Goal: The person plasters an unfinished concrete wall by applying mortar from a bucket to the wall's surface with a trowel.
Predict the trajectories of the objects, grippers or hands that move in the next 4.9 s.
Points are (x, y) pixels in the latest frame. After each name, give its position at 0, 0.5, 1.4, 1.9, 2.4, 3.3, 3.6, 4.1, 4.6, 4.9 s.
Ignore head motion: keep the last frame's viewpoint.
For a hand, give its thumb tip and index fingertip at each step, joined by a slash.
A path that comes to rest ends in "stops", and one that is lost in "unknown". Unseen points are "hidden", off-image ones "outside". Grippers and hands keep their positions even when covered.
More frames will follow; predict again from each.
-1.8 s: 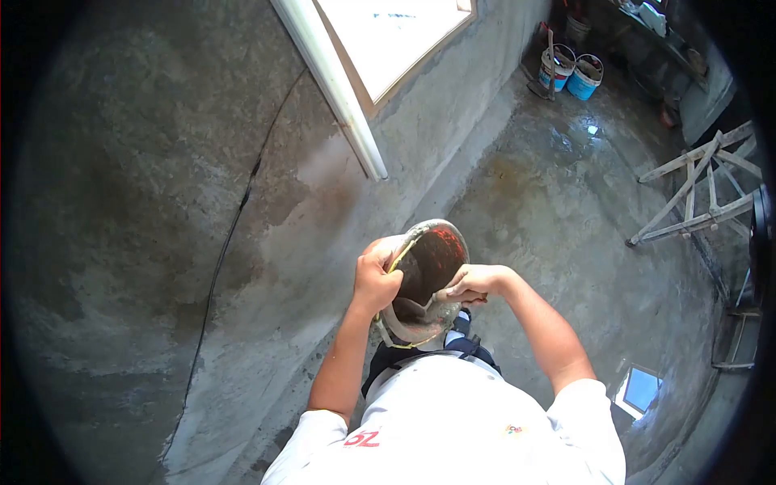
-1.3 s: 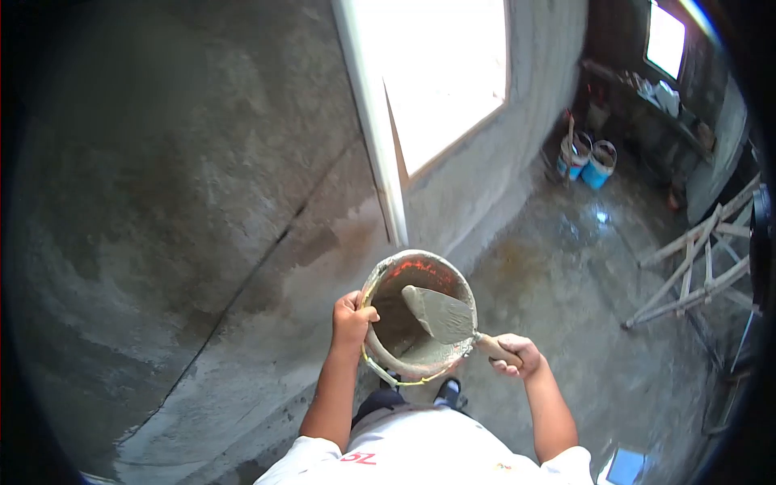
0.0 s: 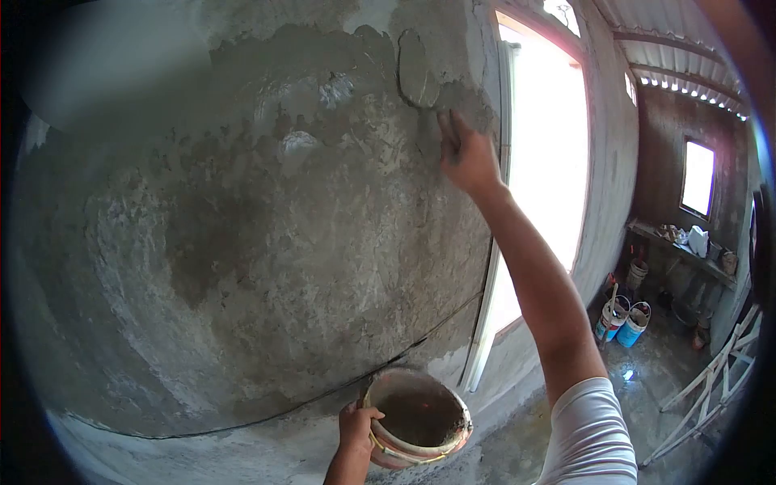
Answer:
mortar-coated bucket with yellow handle: (416, 418) (413, 426) (413, 437) (456, 457) (496, 471) (485, 470) (454, 471) (387, 452) (384, 444) (394, 448)
pointed trowel with wooden handle: (421, 82) (439, 70) (451, 223) (489, 376) outside (484, 479) (446, 482) (456, 418) (446, 123) (420, 119)
left hand: (379, 413)/(376, 399) (379, 423)/(376, 412) (382, 439)/(379, 429) unknown
right hand: (446, 145)/(455, 117) (463, 127)/(472, 102) (487, 279)/(486, 247) unknown

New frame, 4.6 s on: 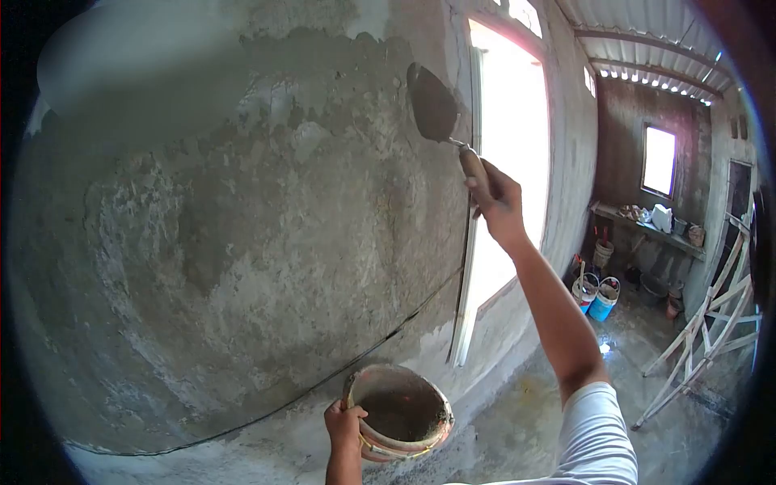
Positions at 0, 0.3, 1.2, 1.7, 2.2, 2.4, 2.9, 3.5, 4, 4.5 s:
mortar-coated bucket with yellow handle: (398, 412) (406, 417) (386, 425) (382, 429) (383, 436) (381, 436) (376, 442) (372, 447) (367, 451) (370, 443)
pointed trowel with wooden handle: (438, 115) (409, 113) (384, 115) (373, 156) (341, 138) (391, 69) (380, 115) (325, 111) (313, 150) (280, 178)
left hand: (364, 412)/(360, 401) (372, 418)/(370, 412) (354, 433)/(346, 430) (351, 438)/(345, 436) (350, 445)/(344, 442) (345, 439)/(344, 438) (340, 450)/(339, 447) (340, 453)/(339, 453) (341, 457)/(339, 455) (342, 450)/(341, 450)
right hand: (471, 181)/(473, 165) (450, 164)/(448, 137) (420, 179)/(417, 144) (424, 213)/(412, 183) (394, 203)/(387, 165) (408, 136)/(409, 98) (416, 183)/(408, 150) (378, 188)/(373, 140) (381, 214)/(364, 173) (359, 225)/(333, 192)

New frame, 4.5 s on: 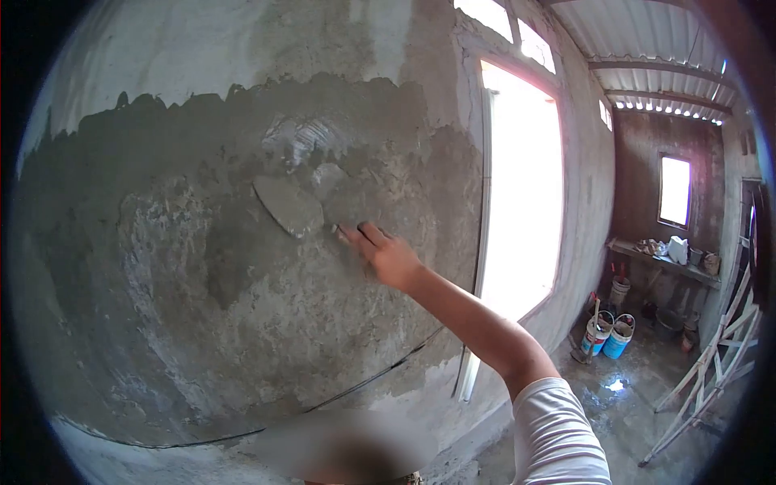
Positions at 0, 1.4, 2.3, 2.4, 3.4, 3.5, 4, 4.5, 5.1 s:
mortar-coated bucket with yellow handle: (364, 463) (345, 469) (308, 482) (306, 483) (363, 475) (384, 473) (443, 460) (458, 458) (452, 449)
pointed trowel with wooden handle: (299, 212) (291, 132) (355, 133) (342, 139) (384, 424) (410, 456) (464, 467) (461, 469) (461, 459)
left hand: (335, 467)/(335, 467) (311, 475)/(307, 469) outside/(277, 480) outside/(277, 480) (336, 479)/(334, 479) (354, 481)/(351, 476) (410, 465)/(401, 462) (435, 456)/(427, 453) (419, 447)/(415, 443)
right hand: (368, 260)/(346, 228) (291, 213)/(305, 164) (344, 200)/(362, 160) (339, 203)/(354, 161) (424, 477)/(424, 457) (454, 477)/(443, 469) (509, 472)/(493, 475) (497, 469)/(494, 467) (509, 462)/(496, 471)

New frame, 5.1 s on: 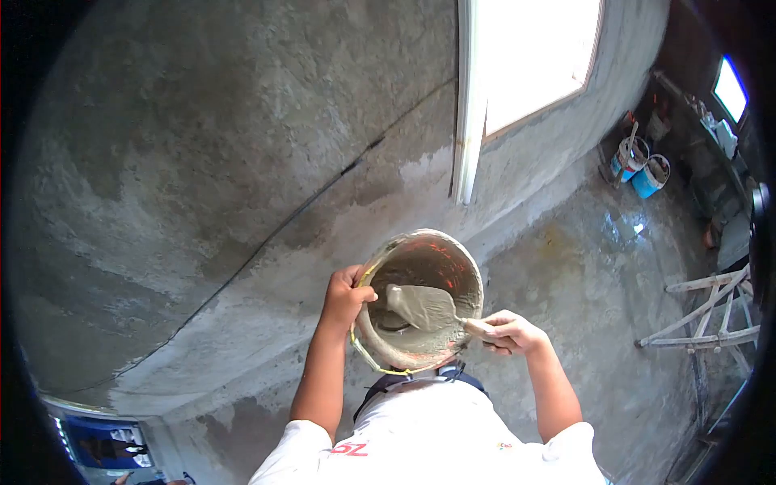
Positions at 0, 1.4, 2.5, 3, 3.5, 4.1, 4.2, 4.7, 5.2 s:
mortar-coated bucket with yellow handle: (417, 301) (312, 304) (242, 352) (243, 346) (247, 342) (247, 347) (242, 352) (267, 347) (307, 355)
pointed trowel with wooden handle: (433, 310) (238, 89) hidden hidden (30, 214) hidden (33, 274) (276, 325) (332, 369)
left hand: (373, 295)/(367, 289) (273, 316)/(271, 303) (218, 353)/(221, 347) (221, 347)/(216, 346) (218, 333)/(224, 330) (222, 340)/(223, 338) (222, 351)/(218, 347) (245, 344)/(249, 333) (282, 351)/(270, 349)
right hand: (490, 332)/(475, 335) (341, 145)/(308, 166) unknown

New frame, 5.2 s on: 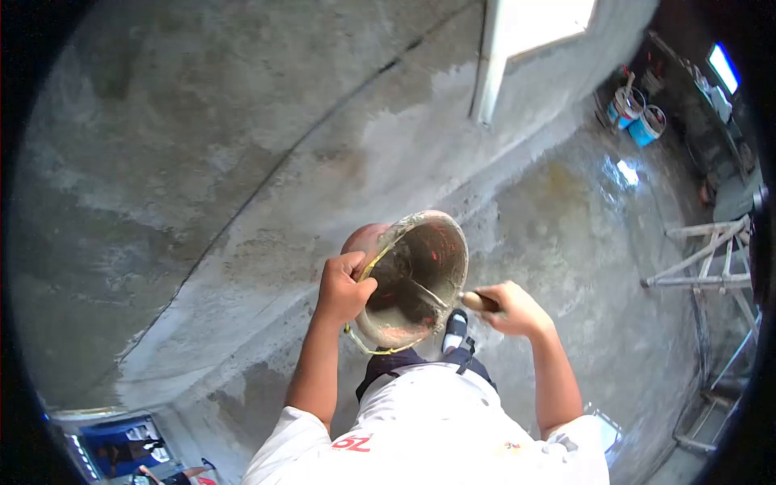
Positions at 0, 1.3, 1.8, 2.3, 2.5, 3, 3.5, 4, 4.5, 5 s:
mortar-coated bucket with yellow handle: (407, 279) (364, 256) (269, 315) (249, 328) (252, 320) (250, 330) (238, 335) (243, 340) (239, 344) (228, 355)
pointed trowel with wooden handle: (430, 296) (447, 164) hidden hidden hidden hidden hidden hidden hidden hidden
left hand: (366, 283)/(350, 281) (302, 277)/(294, 253) (227, 319)/(223, 305) (211, 329)/(206, 319) (213, 325)/(210, 309) (213, 336)/(210, 326) (206, 345)/(202, 337) (214, 348)/(210, 346) (213, 350)/(208, 348) (203, 367)/(203, 360)
right hand: (483, 315)/(479, 303) (590, 253)/(530, 229) unknown

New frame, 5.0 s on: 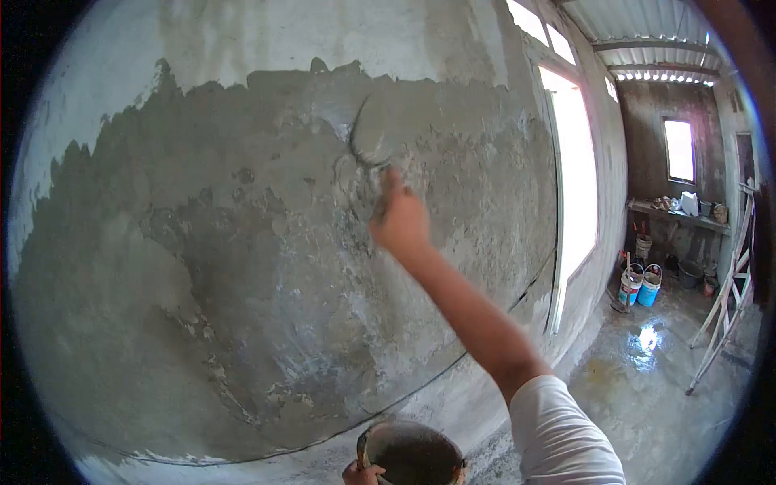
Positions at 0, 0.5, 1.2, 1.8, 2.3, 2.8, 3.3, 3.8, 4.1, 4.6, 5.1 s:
mortar-coated bucket with yellow handle: (411, 455) (405, 464) (442, 460) (570, 428) (607, 403) (600, 405) (607, 403) (598, 399) (583, 392) (516, 419) (445, 446)
pointed trowel with wooden handle: (378, 137) (361, 122) (337, 383) (590, 420) (623, 402) (597, 418) (596, 428) (603, 411) (601, 395) (561, 344) (484, 296)
left hand: (377, 467)/(376, 463) (370, 472)/(368, 474) (425, 483)/(404, 475) (549, 436)/(548, 427) (589, 410)/(587, 405) (583, 409)/(580, 406) (592, 397)/(591, 396) (573, 403)/(571, 400) (559, 399)/(557, 397) (488, 427)/(483, 420) (416, 448)/(409, 448)
right hand: (382, 213)/(393, 168) (373, 200)/(388, 155) (414, 413)/(382, 381) (627, 430)/(608, 439) (651, 414)/(651, 402) (626, 427)/(623, 414) (615, 422)/(617, 421) (639, 407)/(627, 419) (641, 391)/(626, 405) (608, 357)/(591, 370) (538, 337)/(510, 347)

